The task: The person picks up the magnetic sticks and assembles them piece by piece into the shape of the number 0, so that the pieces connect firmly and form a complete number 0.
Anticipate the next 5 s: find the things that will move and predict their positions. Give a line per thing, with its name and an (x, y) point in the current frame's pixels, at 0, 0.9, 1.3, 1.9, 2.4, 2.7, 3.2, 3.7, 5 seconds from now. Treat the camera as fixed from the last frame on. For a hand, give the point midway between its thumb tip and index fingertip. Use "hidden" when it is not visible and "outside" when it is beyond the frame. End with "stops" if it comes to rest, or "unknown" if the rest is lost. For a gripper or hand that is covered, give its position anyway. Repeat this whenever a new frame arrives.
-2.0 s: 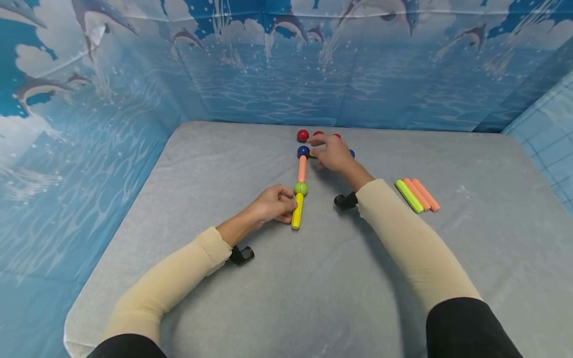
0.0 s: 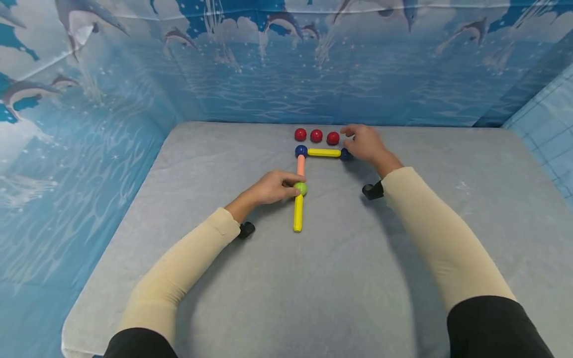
red magnetic ball: (333, 138) (333, 136) (335, 151) (307, 239) (300, 242) (298, 239) stops
left hand: (312, 186) (311, 186) (313, 186) (312, 185) (312, 186) (312, 186) (312, 185) (310, 182) (306, 235)
right hand: (351, 137) (341, 132) (341, 151) (314, 239) (308, 242) (307, 240) (306, 238) (303, 235) (416, 189)

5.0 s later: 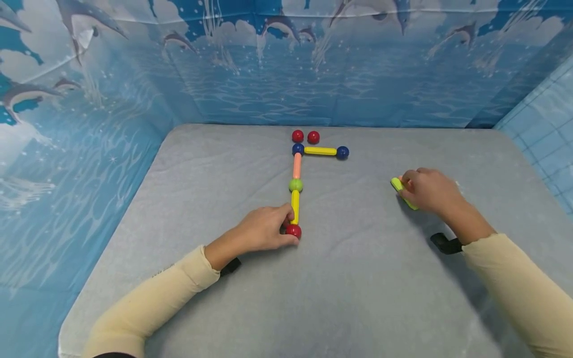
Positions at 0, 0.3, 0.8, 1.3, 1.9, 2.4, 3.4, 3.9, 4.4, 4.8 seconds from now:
lime green magnetic stick: (404, 194) (401, 192) (391, 196) (363, 214) (337, 229) (329, 233) (323, 236) stops
right hand: (411, 188) (407, 191) (396, 194) (367, 213) (340, 230) (330, 233) (322, 236) (326, 232) (339, 178) (337, 142)

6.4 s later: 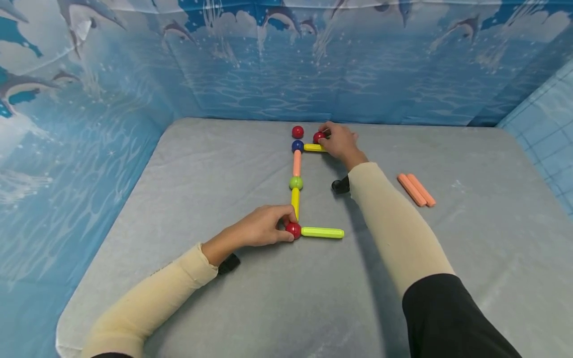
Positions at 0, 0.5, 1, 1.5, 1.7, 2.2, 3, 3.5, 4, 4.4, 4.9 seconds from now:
red magnetic ball: (320, 138) (329, 127) (348, 154) (374, 203) (373, 219) (361, 230) (354, 236) stops
left hand: (303, 234) (303, 234) (306, 234) (305, 234) (305, 235) (305, 234) (305, 234) (305, 235) (306, 232) (299, 191) (308, 181)
right hand: (329, 135) (335, 125) (355, 156) (382, 207) (379, 221) (367, 232) (359, 240) (359, 242) (360, 241) (370, 223) (424, 185)

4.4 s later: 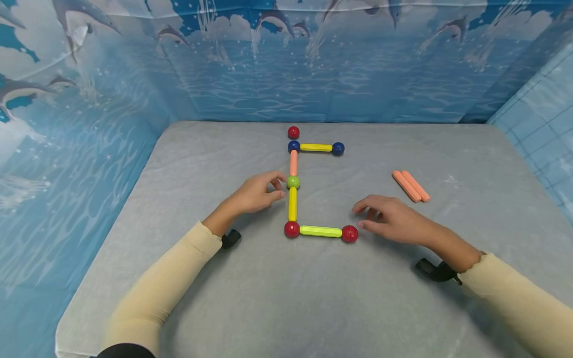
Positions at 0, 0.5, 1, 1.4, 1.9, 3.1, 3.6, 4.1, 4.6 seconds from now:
salmon pink magnetic stick: (406, 186) (406, 186) (402, 186) (395, 187) (389, 191) (351, 202) stops
left hand: (296, 189) (304, 180) (303, 180) (303, 180) (304, 180) (305, 180) (305, 177) (296, 138) (300, 135)
right hand: (366, 219) (417, 180) (409, 185) (404, 185) (392, 183) (356, 191) stops

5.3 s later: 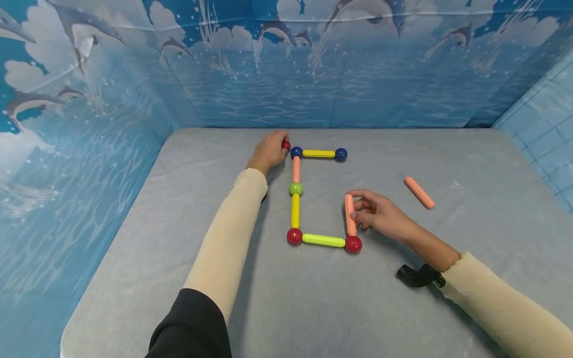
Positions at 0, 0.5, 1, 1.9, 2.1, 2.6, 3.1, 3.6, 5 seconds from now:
red magnetic ball: (286, 146) (284, 142) (299, 144) (339, 177) (341, 181) (345, 188) stops
left hand: (296, 147) (296, 141) (310, 144) (348, 179) (351, 181) (355, 188) (341, 178) (309, 182) (307, 187)
right hand: (358, 205) (359, 204) (358, 203) (357, 205) (356, 205) (357, 206) (357, 207) (357, 207) (393, 179)

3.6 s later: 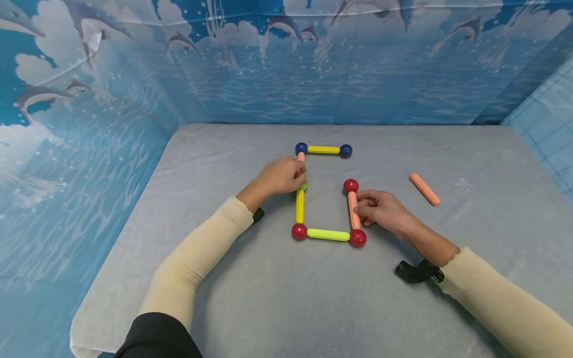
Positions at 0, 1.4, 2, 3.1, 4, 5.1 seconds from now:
salmon pink magnetic stick: (425, 189) hidden (425, 187) (417, 181) (385, 160) (354, 164)
right hand: (363, 203) (399, 175) (436, 186) (423, 176) (393, 151) (362, 155)

